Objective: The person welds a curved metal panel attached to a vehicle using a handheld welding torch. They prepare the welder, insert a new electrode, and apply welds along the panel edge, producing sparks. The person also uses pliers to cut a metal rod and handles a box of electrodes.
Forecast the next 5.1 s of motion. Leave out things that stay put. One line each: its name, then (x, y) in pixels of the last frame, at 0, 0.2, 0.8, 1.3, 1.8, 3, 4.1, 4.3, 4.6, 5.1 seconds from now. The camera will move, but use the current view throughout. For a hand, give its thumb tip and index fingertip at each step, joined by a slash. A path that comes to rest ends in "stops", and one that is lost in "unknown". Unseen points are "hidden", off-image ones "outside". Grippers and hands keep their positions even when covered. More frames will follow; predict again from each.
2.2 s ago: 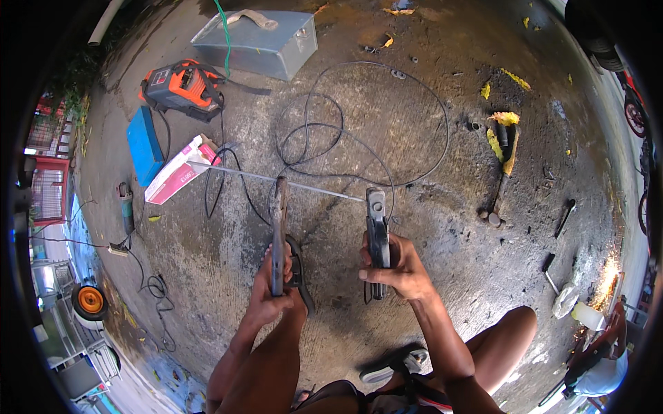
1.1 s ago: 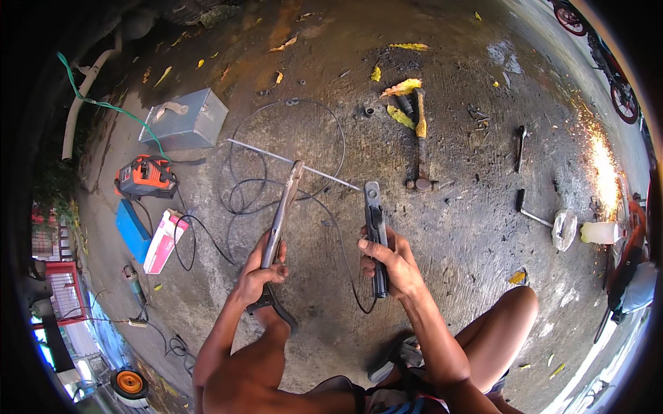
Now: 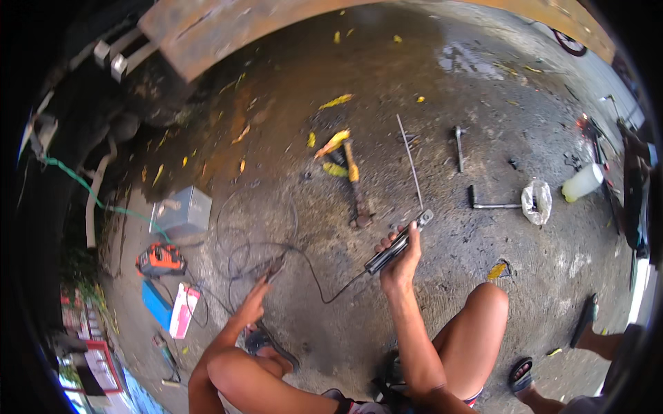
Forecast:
black electrode holder: (399, 243) (428, 239) (428, 190) (391, 178) (383, 189) (381, 183) (390, 185) (397, 187) (394, 185) (379, 184)
thin grey welding rod: (411, 162) (461, 163) (462, 94) (402, 78) (377, 77) (373, 69) (379, 74) (381, 80) (380, 78) (368, 73)
metal pliers: (273, 270) (278, 291) (384, 234) hidden hidden hidden hidden hidden hidden hidden
left hand: (258, 302)/(270, 283) (272, 304)/(274, 289) (352, 213)/(341, 189) (363, 182)/(347, 175) (361, 220)/(355, 182) (348, 211)/(343, 181) (342, 223)/(339, 200) stops
right hand: (414, 225)/(402, 229) (448, 234)/(434, 231) (451, 199)/(424, 176) (409, 195)/(371, 173) (399, 206)/(362, 186) (404, 193)/(370, 176) (412, 196)/(376, 177) (409, 203)/(379, 181) (406, 200)/(377, 178) (398, 186)/(368, 174)

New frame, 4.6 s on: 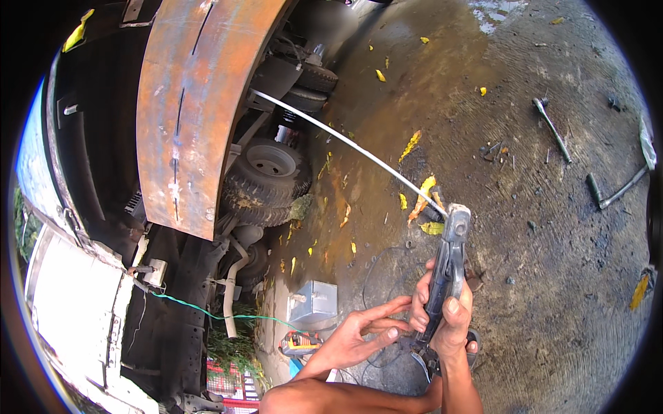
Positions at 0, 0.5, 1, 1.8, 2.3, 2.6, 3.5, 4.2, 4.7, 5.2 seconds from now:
black electrode holder: (446, 273) (427, 278) (434, 279) (421, 280) (463, 269) (445, 275) (439, 268) (433, 271) (436, 272) (431, 275)
thin grey welding rod: (354, 145) (339, 149) (347, 155) (335, 158) (409, 141) (353, 151) (356, 143) (351, 145) (353, 145) (349, 151)
right hand: (452, 301)/(431, 265) (452, 274)/(414, 267) (433, 309)/(418, 271) (439, 289)/(406, 268) (468, 281)/(453, 255) (439, 312)/(428, 266) (463, 275)/(425, 253) (452, 287)/(421, 257) (444, 298)/(421, 260) (434, 303)/(416, 263)

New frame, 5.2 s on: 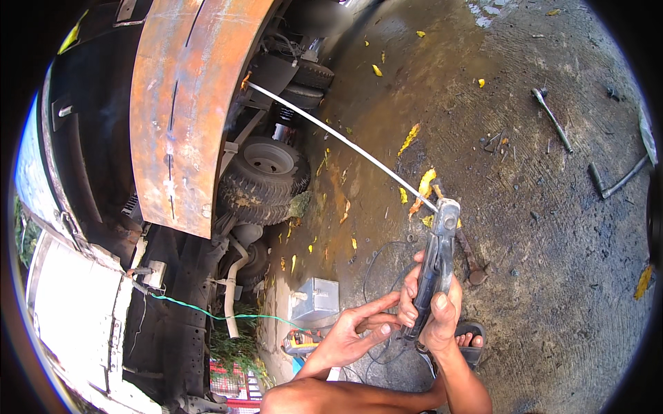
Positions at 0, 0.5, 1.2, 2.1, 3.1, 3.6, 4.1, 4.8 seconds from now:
black electrode holder: (435, 267) (436, 267) (439, 277) (423, 277) (420, 278) (418, 280) (416, 273) (412, 274)
thin grey welding rod: (347, 141) (347, 142) (381, 153) (343, 140) (343, 137) (341, 142) (336, 144) (353, 140)
left hand: (392, 328)/(396, 294) (391, 328)/(395, 295) (364, 305)/(393, 286) (383, 329)/(386, 291) (379, 326)/(383, 291) (377, 326)/(382, 291) (381, 322)/(384, 279) (371, 323)/(385, 271)
right hand: (440, 295)/(419, 255) (441, 296)/(419, 256) (469, 263)/(425, 260) (440, 300)/(409, 264) (436, 302)/(406, 266) (429, 306)/(404, 267) (443, 287)/(399, 263) (427, 299)/(396, 268)

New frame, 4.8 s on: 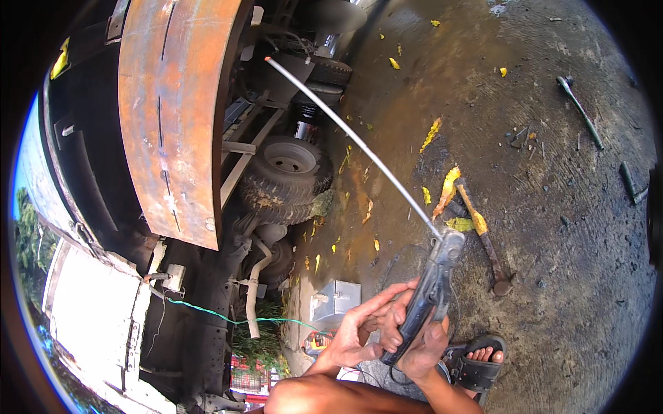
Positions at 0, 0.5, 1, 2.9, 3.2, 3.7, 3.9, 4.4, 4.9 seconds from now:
black electrode holder: (428, 295) (398, 308) (397, 307) (404, 303) (397, 298) (412, 297) (442, 304) (402, 300) (399, 300)
thin grey welding rod: (360, 143) (325, 160) (324, 170) (327, 166) (316, 159) (344, 158) (398, 157) (329, 156) (327, 154)
left hand: (379, 349)/(401, 286) (357, 337)/(375, 295) (357, 334)/(376, 298) (371, 348)/(381, 296) (358, 338)/(375, 290) (360, 327)/(388, 282) (364, 331)/(389, 281) (371, 344)/(384, 290) (367, 340)/(380, 291)
right hand: (442, 327)/(412, 286) (417, 337)/(383, 301) (413, 338)/(380, 304) (416, 335)/(388, 297) (435, 303)/(388, 293) (436, 303)/(410, 294) (443, 333)/(430, 293) (425, 326)/(385, 300) (422, 324)/(378, 314)

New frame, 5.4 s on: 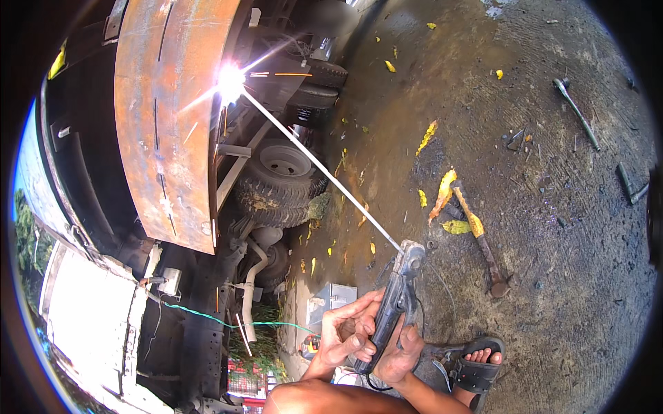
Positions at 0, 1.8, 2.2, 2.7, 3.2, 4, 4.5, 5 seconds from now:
left hand: (361, 339)/(372, 292) (359, 343)/(369, 294) (357, 337)/(368, 291) (357, 336)/(367, 291) (354, 336)/(365, 291) (359, 335)/(373, 290) (356, 323)/(367, 288) (356, 322)/(366, 287)
right hand: (417, 330)/(377, 302) (405, 338)/(375, 299) (407, 333)/(370, 312) (407, 331)/(369, 312) (403, 331)/(367, 316) (412, 329)/(378, 300) (406, 327)/(375, 291) (401, 325)/(373, 290)

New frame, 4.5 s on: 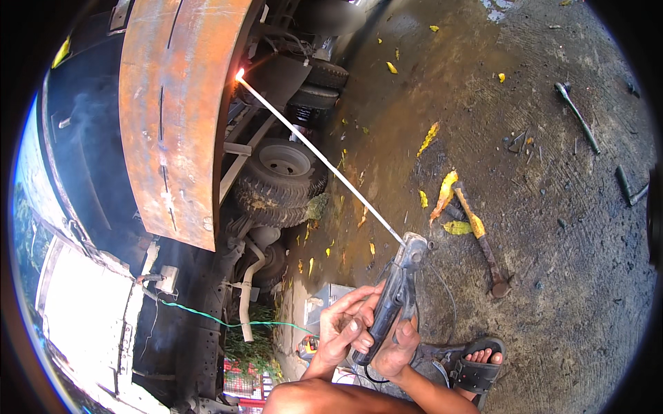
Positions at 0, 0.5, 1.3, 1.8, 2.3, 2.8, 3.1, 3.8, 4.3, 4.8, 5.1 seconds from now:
black electrode holder: (394, 297) (391, 295) (396, 301) (394, 296) (391, 296) (383, 292) (416, 294) (407, 286) (437, 288) (435, 276) (422, 284)
thin grey welding rod: (323, 159) (323, 158) (336, 162) (325, 159) (320, 162) (307, 158) (364, 166) (329, 153) (410, 160) (370, 149) (342, 162)
left hand: (359, 322)/(369, 287) (359, 321)/(369, 285) (366, 324)/(375, 290) (365, 325)/(370, 288) (362, 326)/(367, 287) (348, 323)/(361, 284) (370, 328)/(385, 287) (381, 345)/(379, 284) (212, 410)/(208, 387) outside outside
right hand: (411, 325)/(378, 289) (406, 324)/(376, 288) (410, 327)/(381, 293) (410, 323)/(379, 292) (406, 325)/(376, 291) (425, 282)/(373, 281) (431, 313)/(405, 287) (421, 314)/(388, 281) (460, 309)/(427, 278) (456, 303)/(419, 272) (444, 304)/(402, 279)

